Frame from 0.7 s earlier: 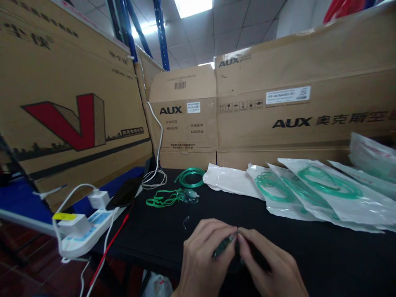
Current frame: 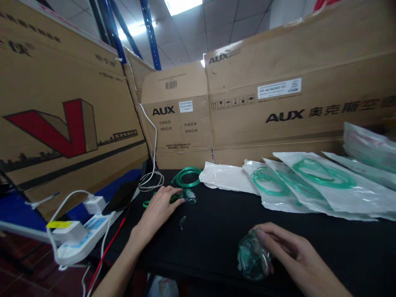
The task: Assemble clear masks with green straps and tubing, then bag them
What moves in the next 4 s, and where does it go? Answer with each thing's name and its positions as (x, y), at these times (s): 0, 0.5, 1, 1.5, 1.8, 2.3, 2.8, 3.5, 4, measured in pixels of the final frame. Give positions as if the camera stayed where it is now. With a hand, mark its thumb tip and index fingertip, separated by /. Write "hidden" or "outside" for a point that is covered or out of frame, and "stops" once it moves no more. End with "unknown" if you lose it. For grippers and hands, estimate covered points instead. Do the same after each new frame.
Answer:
clear oxygen mask: (254, 256) (253, 254) (257, 248) (280, 234) (283, 233) (278, 228) (277, 225) (272, 214) (270, 214)
green elastic strap: (147, 204) (164, 200) (166, 121) (255, 231) (259, 237) (264, 248) (250, 240) (252, 245) (249, 246)
left hand: (182, 199)/(181, 192) (170, 191)/(169, 191) (166, 103)/(162, 99) (250, 200)/(249, 201) (254, 210)/(255, 203) (260, 221)/(268, 214) (255, 215)/(259, 218) (255, 211)/(256, 213) (248, 212)/(250, 216)
right hand: (255, 232)/(251, 246) (255, 229)/(249, 241) (262, 225)/(256, 235) (276, 210)/(273, 224) (274, 209)/(272, 217) (269, 212)/(262, 222) (268, 211)/(264, 217) (274, 208)/(270, 207) (267, 217)/(278, 207)

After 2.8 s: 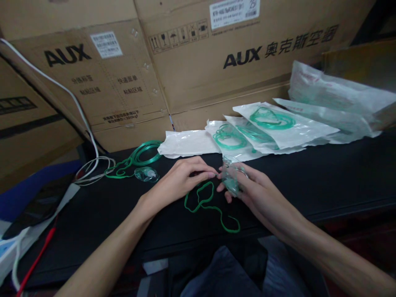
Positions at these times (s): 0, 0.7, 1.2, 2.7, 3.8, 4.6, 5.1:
clear oxygen mask: (233, 179) (228, 170) (226, 170) (215, 190) (216, 189) (211, 173) (218, 171)
green elastic strap: (207, 204) (215, 207) (209, 208) (213, 211) (220, 208) hidden hidden
left hand: (214, 175)/(219, 176) (213, 171)/(215, 172) (208, 174)/(210, 178) (219, 178)/(221, 172) (217, 182)/(221, 175) (209, 165)/(210, 162) (208, 160)/(210, 160)
right hand: (224, 168)/(222, 174) (230, 163)/(227, 163) (223, 175)/(234, 160) (216, 187)/(219, 182) (229, 172)/(234, 177) (225, 183)/(219, 166) (217, 178)/(216, 168)

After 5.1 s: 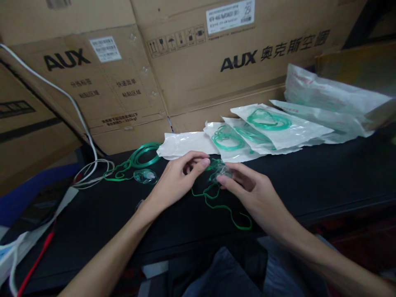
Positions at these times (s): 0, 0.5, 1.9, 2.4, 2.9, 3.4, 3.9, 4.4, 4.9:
clear oxygen mask: (217, 172) (228, 170) (224, 180) (224, 179) (224, 178) (221, 181) (219, 180) (222, 184) (220, 184)
green elastic strap: (217, 203) (205, 181) (211, 204) (210, 202) (209, 202) (215, 209) (214, 214) (216, 220) (216, 221)
left hand: (207, 162)/(209, 161) (262, 241)/(253, 213) (209, 175)/(212, 173) (212, 176)/(214, 177) (211, 176)/(215, 175) (218, 186)/(223, 163) (218, 187)/(222, 172) (221, 191)/(224, 177) (217, 188)/(221, 180)
right hand: (216, 179)/(215, 169) (223, 169)/(224, 168) (224, 169)/(217, 178) (223, 169)/(219, 177) (223, 169)/(222, 177) (222, 171)/(218, 175) (226, 177)/(225, 175) (222, 182)/(222, 183) (226, 180)/(223, 186)

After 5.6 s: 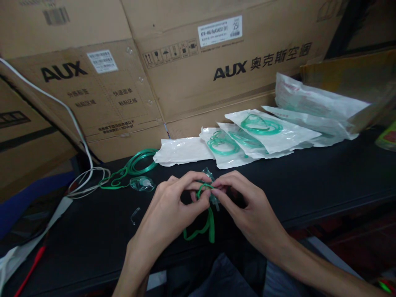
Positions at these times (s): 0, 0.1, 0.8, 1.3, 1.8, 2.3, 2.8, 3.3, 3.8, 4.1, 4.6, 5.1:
clear oxygen mask: (209, 187) (211, 188) (206, 183) (209, 184) (208, 188) (226, 172) (224, 172) (220, 180) (215, 186) (213, 185) stops
green elastic strap: (203, 223) (203, 224) (196, 214) (197, 205) (194, 218) (198, 165) (211, 179) (203, 183) (199, 188) (197, 190) stops
coiled green tubing: (142, 162) (142, 162) (142, 162) (142, 162) (142, 162) (142, 162) (142, 162) (142, 162) (142, 162) (142, 160) (139, 162) (118, 153)
left hand: (206, 193)/(211, 185) (208, 194)/(212, 186) (198, 188)/(199, 180) (197, 181)/(202, 178) (198, 184)/(204, 176) (173, 170)/(176, 164) (170, 174)/(178, 162) (144, 155)/(151, 155) (146, 168)/(147, 169) (149, 169)/(148, 169) (145, 161)/(142, 164) (112, 140)/(118, 146)
right hand: (214, 191)/(212, 191) (216, 190)/(214, 194) (222, 182)/(220, 190) (218, 195)/(205, 166) (207, 202)/(203, 175) (232, 158)/(223, 168) (220, 177)/(220, 173) (213, 184)/(210, 175) (209, 192)/(208, 187) (209, 194)/(207, 189) (208, 196)/(207, 191) (206, 196)/(207, 193)

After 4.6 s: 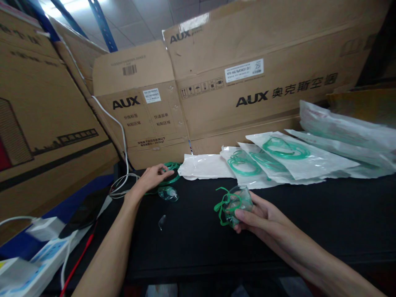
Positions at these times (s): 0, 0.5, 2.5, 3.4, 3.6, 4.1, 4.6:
clear oxygen mask: (238, 205) (238, 206) (268, 207) (281, 204) (271, 199) hidden hidden
green elastic strap: (223, 207) (222, 207) (245, 217) (299, 272) (291, 253) hidden hidden
coiled green tubing: (167, 172) (153, 164) (198, 128) (224, 224) (225, 223) (223, 224) (214, 219)
left hand: (173, 173)/(169, 174) (151, 153)/(153, 157) (162, 105)/(174, 113) (217, 194)/(221, 188) (214, 192)/(217, 194) (210, 193)/(209, 195) (194, 208)/(195, 212)
right hand: (234, 212)/(231, 208) (233, 212)/(231, 209) (267, 204)/(256, 202) (261, 213)/(257, 192) (251, 190)/(246, 191) (235, 186)/(234, 189) (242, 201)/(249, 205)

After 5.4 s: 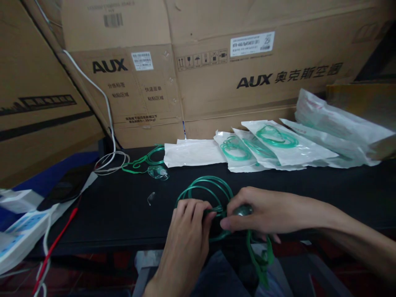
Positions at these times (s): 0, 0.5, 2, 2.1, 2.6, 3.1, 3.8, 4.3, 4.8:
clear oxygen mask: (243, 211) (227, 186) (216, 190) (216, 188) (218, 188) (216, 187) (214, 193) (221, 182) (221, 183)
green elastic strap: (260, 257) (228, 207) (216, 223) (217, 220) (219, 219) (218, 219) (210, 230) (215, 228) (215, 222)
coiled green tubing: (206, 207) (202, 201) (201, 204) (201, 203) (202, 200) (203, 201) (201, 201) (205, 200) (202, 202)
left hand: (209, 215)/(213, 214) (208, 211)/(204, 214) (199, 188)/(201, 185) (200, 187)/(201, 184) (204, 186)/(203, 185) (203, 183)/(202, 188) (198, 189)/(196, 205) (202, 175)/(199, 190) (205, 182)/(213, 176)
right hand: (222, 222)/(235, 233) (217, 171)/(204, 176) (207, 184)/(210, 196) (207, 179)/(213, 193) (207, 181)/(211, 192) (206, 183)/(208, 192) (204, 197)/(201, 199) (207, 194)/(208, 185) (215, 200)/(210, 180)

